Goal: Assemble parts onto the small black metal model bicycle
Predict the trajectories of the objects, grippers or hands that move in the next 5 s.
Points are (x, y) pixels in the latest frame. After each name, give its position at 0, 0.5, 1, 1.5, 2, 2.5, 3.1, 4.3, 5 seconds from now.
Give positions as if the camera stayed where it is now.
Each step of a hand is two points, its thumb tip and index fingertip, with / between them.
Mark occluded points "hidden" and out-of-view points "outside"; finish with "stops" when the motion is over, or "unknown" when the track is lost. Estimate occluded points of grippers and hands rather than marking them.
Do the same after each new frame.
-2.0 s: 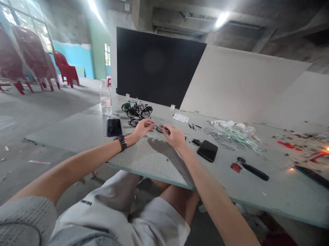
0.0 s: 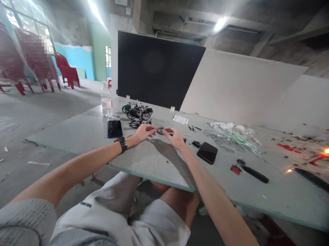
small spoked model bicycle wheel: (160, 131) (160, 131) (161, 131) (161, 131) (158, 129) (154, 122) (156, 126) stops
partly assembled black model bicycle: (139, 124) (139, 124) (139, 124) (139, 124) (130, 116) (127, 116) (129, 117) (132, 118) (123, 120)
left hand: (159, 130)/(158, 131) (161, 133)/(160, 135) (150, 121)/(148, 115) (148, 124)/(148, 118) (144, 121)/(146, 121) (144, 123)/(146, 125) (148, 127)/(146, 126) (148, 128)/(147, 126) (143, 129)/(143, 129)
right hand: (162, 130)/(162, 131) (159, 132)/(159, 132) (165, 129)/(164, 131) (165, 129)/(165, 128) (160, 124)/(160, 123) (150, 120)/(151, 120) (152, 123)/(152, 122) (159, 120)/(160, 121) (154, 120)/(155, 121)

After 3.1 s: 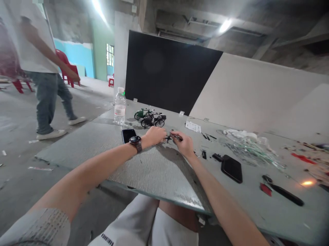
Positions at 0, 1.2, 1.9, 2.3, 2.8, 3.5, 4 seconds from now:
small spoked model bicycle wheel: (176, 139) (180, 142) (179, 141) (171, 136) (171, 138) (169, 141) (174, 141)
partly assembled black model bicycle: (161, 139) (165, 140) (160, 146) (161, 146) (161, 147) (160, 147) (163, 141)
left hand: (165, 139)/(162, 137) (166, 140)/(163, 137) (161, 142)/(161, 142) (161, 143)/(160, 142) (161, 143)/(160, 142) (161, 143)/(160, 142) (160, 122)/(155, 124)
right hand: (172, 136)/(170, 133) (180, 133)/(179, 133) (175, 133)/(174, 133) (169, 135)/(167, 134) (169, 137)/(166, 135) (166, 139)/(166, 137) (170, 136)/(170, 135)

